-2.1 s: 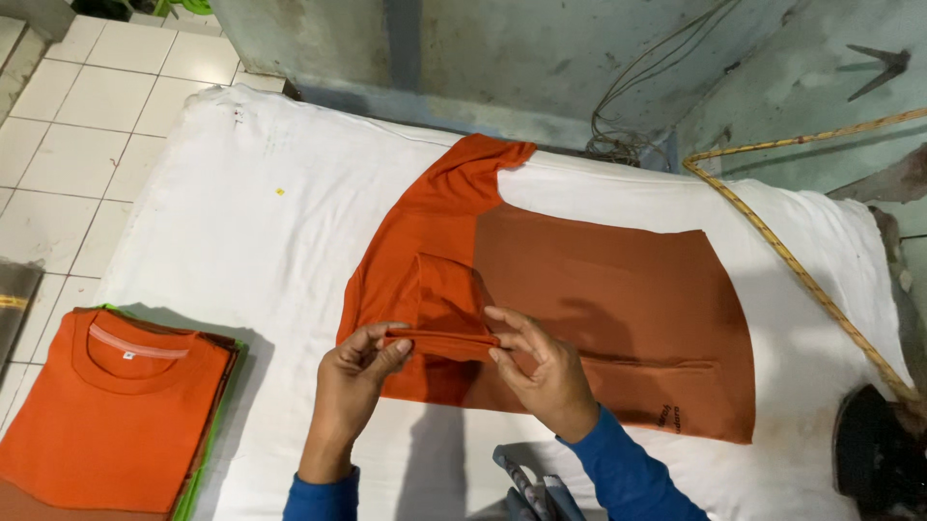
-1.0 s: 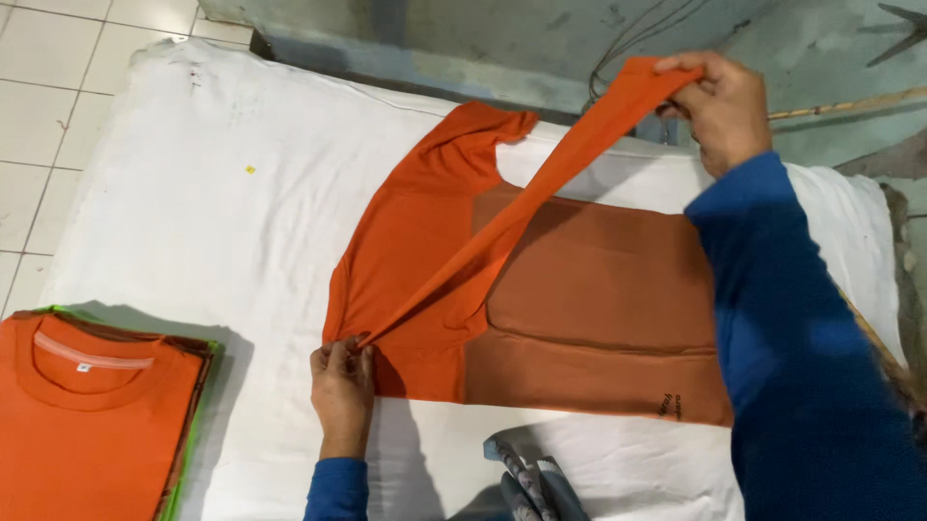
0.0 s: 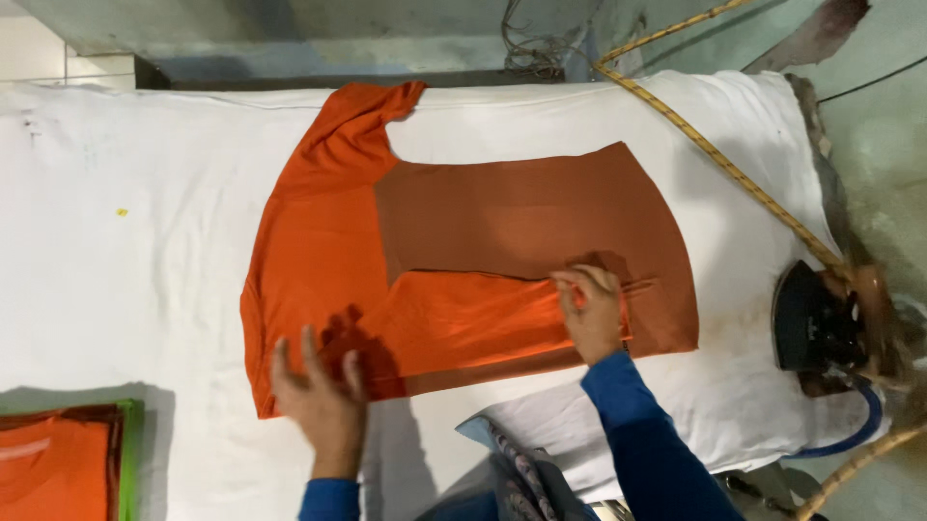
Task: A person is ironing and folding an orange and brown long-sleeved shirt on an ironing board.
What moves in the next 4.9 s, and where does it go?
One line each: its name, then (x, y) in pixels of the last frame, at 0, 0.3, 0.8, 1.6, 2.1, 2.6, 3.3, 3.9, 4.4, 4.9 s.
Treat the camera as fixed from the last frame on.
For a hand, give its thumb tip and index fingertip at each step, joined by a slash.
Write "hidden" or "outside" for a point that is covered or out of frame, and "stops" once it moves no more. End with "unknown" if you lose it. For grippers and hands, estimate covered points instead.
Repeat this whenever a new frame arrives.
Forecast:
orange and brown long-sleeved shirt: (456, 260) (452, 258) (456, 260) (458, 267) (463, 258) (470, 264) (472, 277) (462, 267) (463, 263) (468, 297)
left hand: (353, 364)/(308, 340) (438, 358)/(396, 323) (438, 357)/(401, 320) (468, 319)/(436, 278) (511, 327)/(488, 280) (521, 339)/(488, 279) (345, 385)/(320, 345) (262, 255)/(258, 257) (258, 269)/(263, 245) (259, 275)/(265, 274)
right hand: (563, 292)/(556, 283) (402, 282)/(421, 287) (408, 271)/(412, 252) (615, 291)/(627, 297) (604, 307)/(609, 296) (617, 308)/(629, 284) (575, 322)/(603, 287) (550, 219)/(546, 208) (579, 171)/(583, 159) (609, 276)/(582, 258)

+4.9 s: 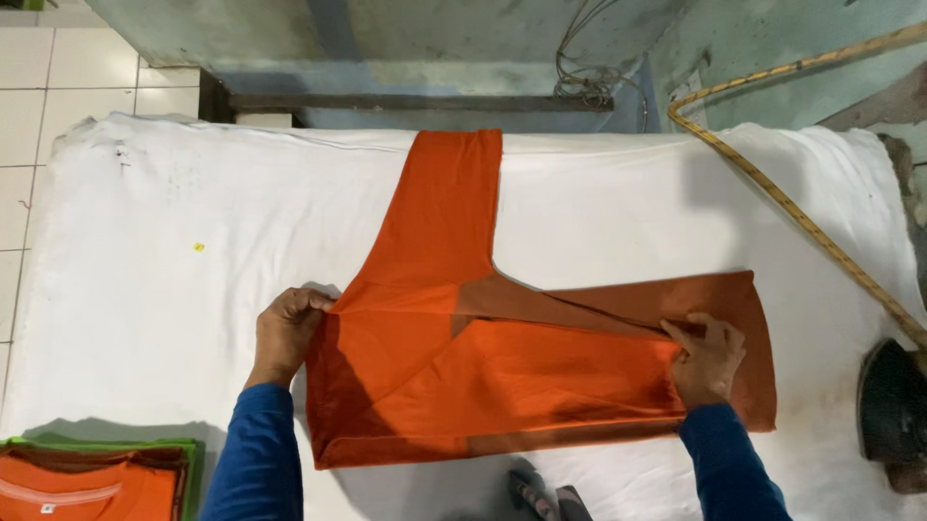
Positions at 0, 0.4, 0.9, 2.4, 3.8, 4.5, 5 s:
orange and brown long-sleeved shirt: (536, 355) (519, 355) (530, 370) (546, 368) (542, 378) (544, 398) (577, 489)
left hand: (326, 317)/(332, 316) (325, 318)/(331, 301) (306, 320)/(325, 311) (473, 371)/(472, 346) (386, 333)/(344, 303) outside outside
right hand: (686, 342)/(658, 321) (487, 199)/(507, 185) (499, 473)/(485, 473) (748, 368)/(747, 339) (573, 334)/(577, 296) (454, 508)/(450, 511) outside

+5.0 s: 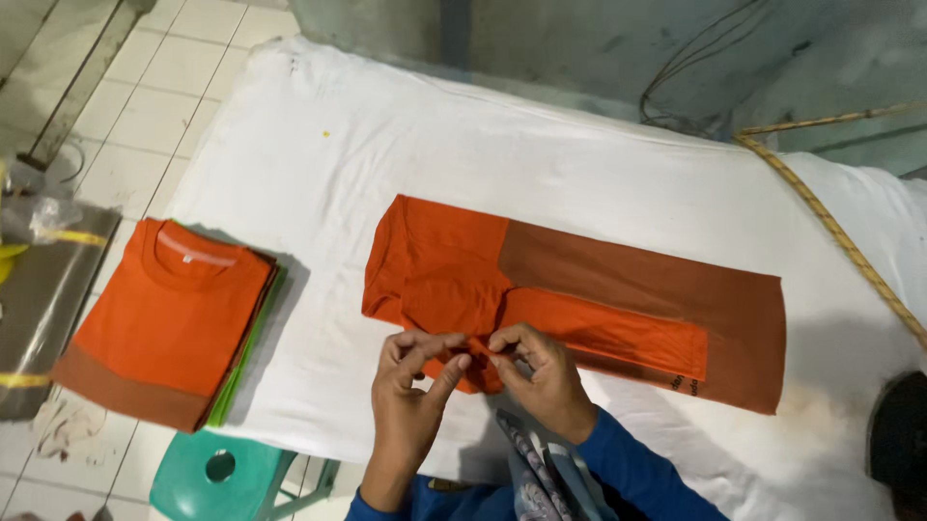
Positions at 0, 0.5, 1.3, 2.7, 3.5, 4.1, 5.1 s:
orange and brown long-sleeved shirt: (572, 304) (561, 291) (562, 303) (533, 313) (560, 328) (545, 331) (533, 305)
left hand: (472, 371)/(464, 345) (497, 360)/(486, 344) (510, 339)/(520, 333) (512, 283)/(499, 240) (481, 244)/(450, 209) (521, 342)/(514, 333) (654, 341)/(640, 295)
right hand: (494, 364)/(492, 358) (530, 336)/(520, 321) (515, 389)/(527, 382) (706, 294)/(705, 300) (653, 312)/(684, 291) (654, 309)/(686, 290) (772, 332)/(790, 315)

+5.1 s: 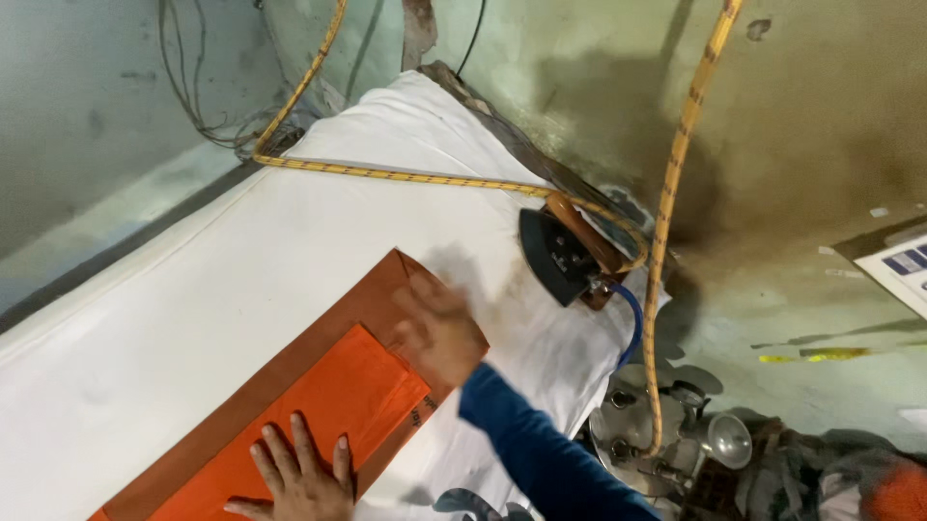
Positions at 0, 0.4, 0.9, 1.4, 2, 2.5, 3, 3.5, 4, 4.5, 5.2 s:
orange and brown long-sleeved shirt: (282, 434) (282, 434) (282, 434) (325, 410) (261, 470) (241, 493) stops
black iron with wooden handle: (568, 253) (566, 254) (531, 272) outside outside (241, 461) (372, 437) (388, 369) (517, 310) (568, 260) (565, 265)
left hand: (346, 446)/(295, 422) (342, 443)/(290, 420) (330, 457)/(279, 436) outside outside outside outside outside (372, 436)/(325, 401) (430, 374)/(402, 335) (294, 444)/(253, 426)
right hand: (410, 332)/(408, 303) (578, 256)/(589, 229) (534, 287)/(536, 270) outside outside (244, 479)/(261, 468) (383, 448)/(384, 442) (413, 377)/(405, 370) (539, 319)/(535, 290) (571, 241)/(573, 250) (418, 307)/(409, 282)

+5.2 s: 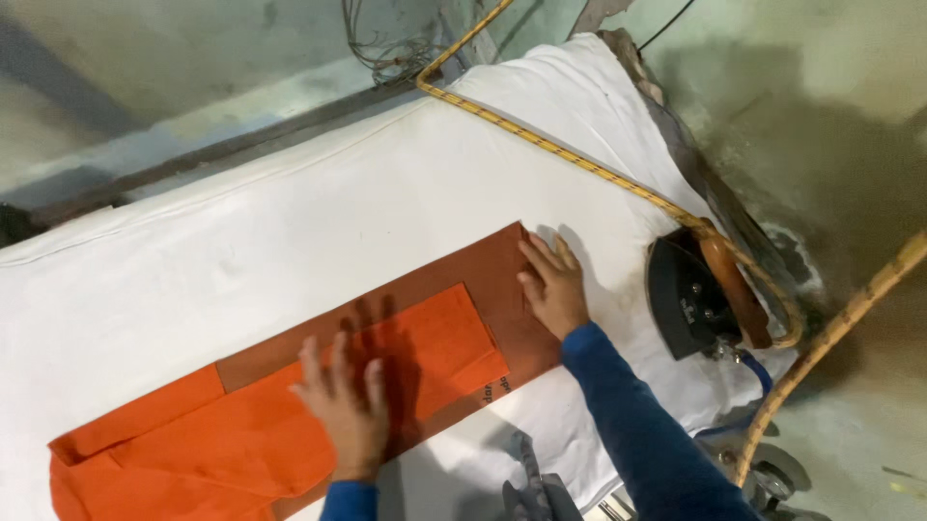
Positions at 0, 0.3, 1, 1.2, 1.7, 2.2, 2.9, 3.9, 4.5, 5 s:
orange and brown long-sleeved shirt: (311, 405) (311, 402) (339, 387) (329, 401) (315, 405) (318, 404) (319, 407) (319, 403) (321, 400) (329, 398)
left hand: (375, 374)/(345, 345) (162, 501)/(117, 498) (95, 443)/(88, 463) (93, 449)/(80, 478) (90, 442)/(74, 473) (112, 440)/(82, 457) (314, 411)/(313, 401) (310, 412)/(311, 388) (296, 426)/(296, 382) (258, 423)/(205, 405)
right hand: (522, 283)/(522, 254) (518, 323)/(510, 307) (521, 322)/(517, 313) (513, 318)/(507, 315) (522, 321)/(510, 298) (476, 310)/(493, 317) (455, 355)/(447, 346) (447, 353)/(449, 316) (363, 389)/(350, 384) (429, 357)/(430, 307)

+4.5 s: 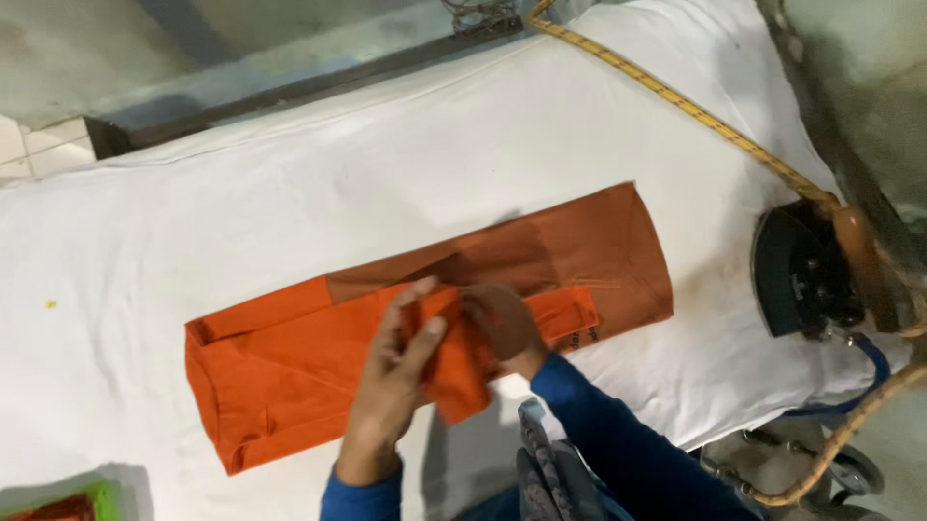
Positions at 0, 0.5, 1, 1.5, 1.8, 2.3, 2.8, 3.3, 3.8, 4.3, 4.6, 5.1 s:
orange and brown long-sleeved shirt: (427, 326) (425, 329) (424, 332) (424, 330) (424, 330) (406, 337) (421, 330) (362, 351) (358, 350) (359, 350) (359, 350) (349, 363)
left hand: (436, 334)/(430, 297) (366, 338)/(321, 316) (402, 333)/(353, 303) (418, 337)/(374, 301) (413, 326)/(382, 296) (529, 290)/(501, 247) (593, 297)/(573, 251) (441, 303)/(434, 293) (411, 310)/(403, 303) (446, 329)/(414, 293) (480, 345)/(446, 303) (510, 393)/(477, 326)
right hand: (471, 320)/(456, 315) (526, 303)/(531, 255) (519, 306)/(540, 251) (523, 268)/(527, 224) (554, 255)/(560, 215) (643, 269)/(668, 265) (608, 277)/(616, 253) (487, 334)/(490, 286) (459, 314)/(458, 271) (476, 286)/(483, 244) (549, 342)/(561, 305) (532, 360)/(542, 366)

